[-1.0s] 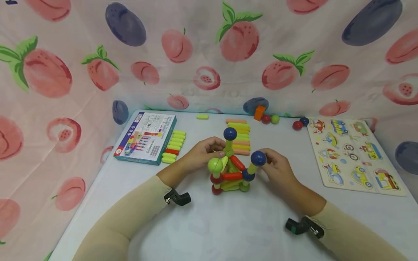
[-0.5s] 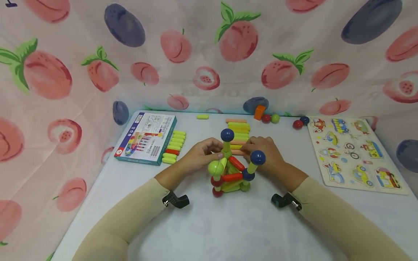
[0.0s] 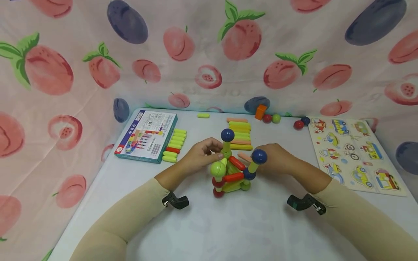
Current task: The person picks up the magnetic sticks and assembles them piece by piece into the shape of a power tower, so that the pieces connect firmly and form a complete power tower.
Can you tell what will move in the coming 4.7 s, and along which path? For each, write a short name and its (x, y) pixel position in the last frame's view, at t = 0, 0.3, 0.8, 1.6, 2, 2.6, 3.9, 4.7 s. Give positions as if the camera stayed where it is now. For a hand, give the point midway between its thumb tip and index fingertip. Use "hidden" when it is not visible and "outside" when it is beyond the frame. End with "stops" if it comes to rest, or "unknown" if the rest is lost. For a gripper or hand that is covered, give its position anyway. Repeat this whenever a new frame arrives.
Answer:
long peach magnetic stick: (246, 157) (245, 147) (239, 155) (240, 158) (239, 155) (228, 162) stops
long yellow magnetic stick: (242, 147) (242, 147) hidden hidden hidden hidden (251, 154) (244, 160)
left hand: (225, 151) (224, 151) (225, 152) (228, 139) (224, 154) (224, 184) (232, 149) (231, 153)
right hand: (251, 160) (246, 153) (242, 160) (249, 156) (254, 171) (237, 152) (250, 156) (252, 161)

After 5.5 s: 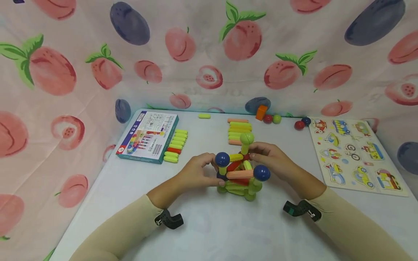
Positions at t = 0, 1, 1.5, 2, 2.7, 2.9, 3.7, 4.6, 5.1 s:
magnetic stick-and-ball tower: (240, 175) (241, 177) (241, 176) (241, 176) (241, 177) (242, 176) (240, 163) stops
long peach magnetic stick: (240, 175) (252, 172) (252, 172) (252, 172) (252, 172) (253, 171) (241, 161) stops
long yellow magnetic stick: (236, 157) (230, 165) (231, 165) (230, 165) (231, 164) (232, 164) (235, 146) stops
long peach magnetic stick: (236, 144) (241, 143) (247, 152) (247, 150) (243, 155) (243, 155) (247, 145) (250, 143) (251, 144)
short lime magnetic stick: (204, 116) (204, 116) (204, 116) (204, 116) (204, 116) (204, 116) (204, 116) (220, 120) (234, 136)
left hand: (225, 175) (220, 162) (224, 153) (228, 153) (229, 155) (229, 157) (238, 142) (221, 121) (233, 134)
right hand: (247, 153) (243, 143) (250, 155) (248, 153) (255, 157) (258, 169) (253, 167) (255, 168) (255, 170)

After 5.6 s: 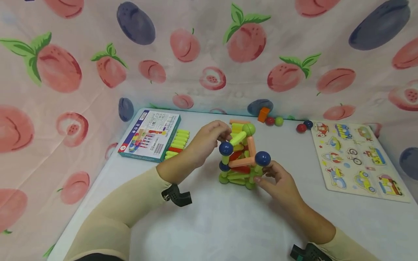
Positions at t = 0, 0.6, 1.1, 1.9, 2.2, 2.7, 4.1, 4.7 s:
magnetic stick-and-ball tower: (241, 165) (242, 160) (243, 157) (242, 162) (242, 162) (242, 161) (240, 161) (248, 171)
long peach magnetic stick: (242, 162) (242, 159) (233, 151) (238, 148) (238, 148) (237, 148) (237, 148) (250, 174)
long yellow magnetic stick: (238, 148) (237, 145) (244, 141) hidden hidden hidden hidden hidden
long peach magnetic stick: (251, 146) (251, 144) (254, 151) (243, 163) (243, 162) (242, 163) (240, 162) (257, 154)
short lime magnetic stick: (238, 138) (238, 135) (249, 132) (256, 143) (256, 143) (256, 143) (255, 144) (244, 149)
short lime magnetic stick: hidden hidden hidden hidden (176, 159) (198, 144) (237, 138) (253, 166)
left hand: (229, 132) (228, 162) (228, 146) (203, 145) (177, 159) (200, 147) (240, 141) (232, 177)
right hand: (257, 171) (253, 144) (261, 149) (257, 166) (257, 168) (257, 170) (254, 173) (252, 153)

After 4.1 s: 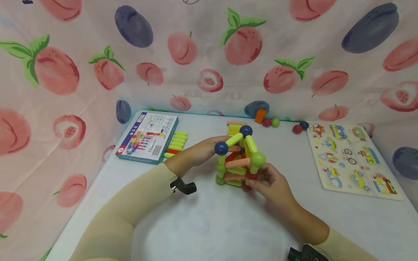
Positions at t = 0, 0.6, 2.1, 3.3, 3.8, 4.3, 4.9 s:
magnetic stick-and-ball tower: (238, 162) (245, 171) (246, 185) (236, 177) (238, 177) (237, 177) (242, 162)
long peach magnetic stick: (234, 149) (247, 174) hidden hidden hidden hidden hidden
long yellow magnetic stick: hidden hidden (238, 180) (234, 181) (236, 180) (235, 181) (239, 160)
long peach magnetic stick: (238, 163) (254, 155) (251, 167) hidden hidden hidden (247, 147)
short lime magnetic stick: (251, 144) (241, 149) (243, 173) (238, 172) (239, 172) (239, 172) (242, 150)
short lime magnetic stick: (234, 139) (250, 166) (263, 176) (252, 161) (252, 161) (252, 162) (258, 148)
short lime magnetic stick: (169, 155) (169, 155) (174, 158) (237, 154) (235, 154) (235, 155) (246, 137)
left hand: (237, 142) (230, 178) (175, 160) (231, 152) (218, 160) (215, 173) (226, 155)
right hand: (251, 174) (249, 154) (263, 173) (242, 160) (253, 143) (262, 179) (252, 178)

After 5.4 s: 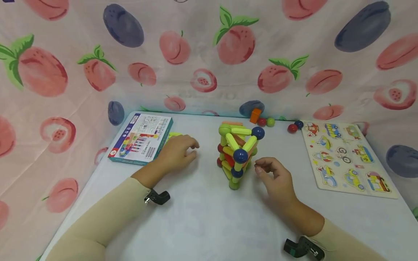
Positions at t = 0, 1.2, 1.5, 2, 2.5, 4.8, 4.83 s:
magnetic stick-and-ball tower: (237, 156) (237, 156) (237, 156) (231, 156) (231, 158) (236, 165) (236, 165)
long peach magnetic stick: (240, 141) (240, 141) (240, 141) hidden hidden (236, 167) (236, 167)
short lime magnetic stick: (233, 142) (233, 142) (233, 142) (234, 147) (234, 149) (246, 145) (246, 145)
short lime magnetic stick: (250, 144) (250, 144) (250, 144) (242, 136) (240, 137) (229, 143) (229, 143)
short lime magnetic stick: (241, 131) (241, 131) (241, 131) (227, 135) (224, 138) (238, 157) (238, 157)
short red magnetic stick: hidden (226, 117) (226, 118) (216, 134) (215, 139) (260, 149) (260, 149)
short lime magnetic stick: (169, 149) (169, 149) (169, 149) (169, 149) hidden (218, 147) (218, 147)
left hand: (199, 150) (227, 118) (226, 123) (218, 146) (185, 150) (202, 146) (198, 145)
right hand: (257, 165) (261, 154) (253, 165) (250, 165) (252, 166) (243, 149) (243, 149)

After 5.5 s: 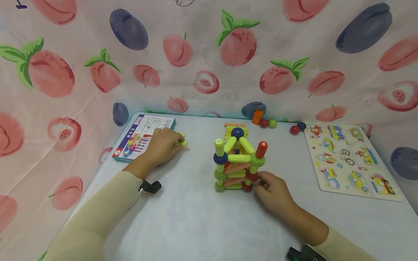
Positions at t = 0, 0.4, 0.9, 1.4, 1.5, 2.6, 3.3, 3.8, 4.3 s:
magnetic stick-and-ball tower: (236, 166) (237, 166) (237, 166) (237, 166) (237, 166) (237, 165) (236, 165) (235, 170) (237, 176)
long peach magnetic stick: hidden hidden hidden hidden hidden hidden hidden (231, 173) (235, 181)
short lime magnetic stick: (247, 145) (247, 145) (247, 145) (247, 146) (248, 145) (247, 145) (240, 141) (233, 147) (232, 156)
short lime magnetic stick: (230, 144) (231, 144) (230, 144) (231, 144) (231, 144) (231, 144) (228, 150) (234, 163) (240, 172)
short lime magnetic stick: (239, 158) (240, 158) (239, 158) (240, 158) (240, 158) (240, 157) (247, 155) (248, 155) (250, 159)
short red magnetic stick: (261, 149) (262, 150) (262, 150) (262, 149) (261, 149) (262, 149) (262, 136) (251, 130) (244, 134)
short lime magnetic stick: (219, 147) (219, 147) (220, 147) (220, 147) (220, 147) (220, 147) (235, 158) (256, 164) (266, 167)
short lime magnetic stick: (182, 142) (236, 117) (240, 121) (240, 121) (240, 121) (240, 122) (225, 126) (217, 145) (219, 160)
red magnetic ball: (295, 130) (295, 130) (295, 130) (294, 130) (294, 130) (244, 109) (227, 112) (217, 130) (219, 146)
left hand: (187, 142) (233, 119) (239, 122) (240, 126) (240, 127) (236, 129) (224, 136) (217, 155) (220, 170)
right hand: (254, 180) (252, 181) (257, 171) (294, 129) (295, 130) (261, 124) (248, 173) (241, 161) (271, 123)

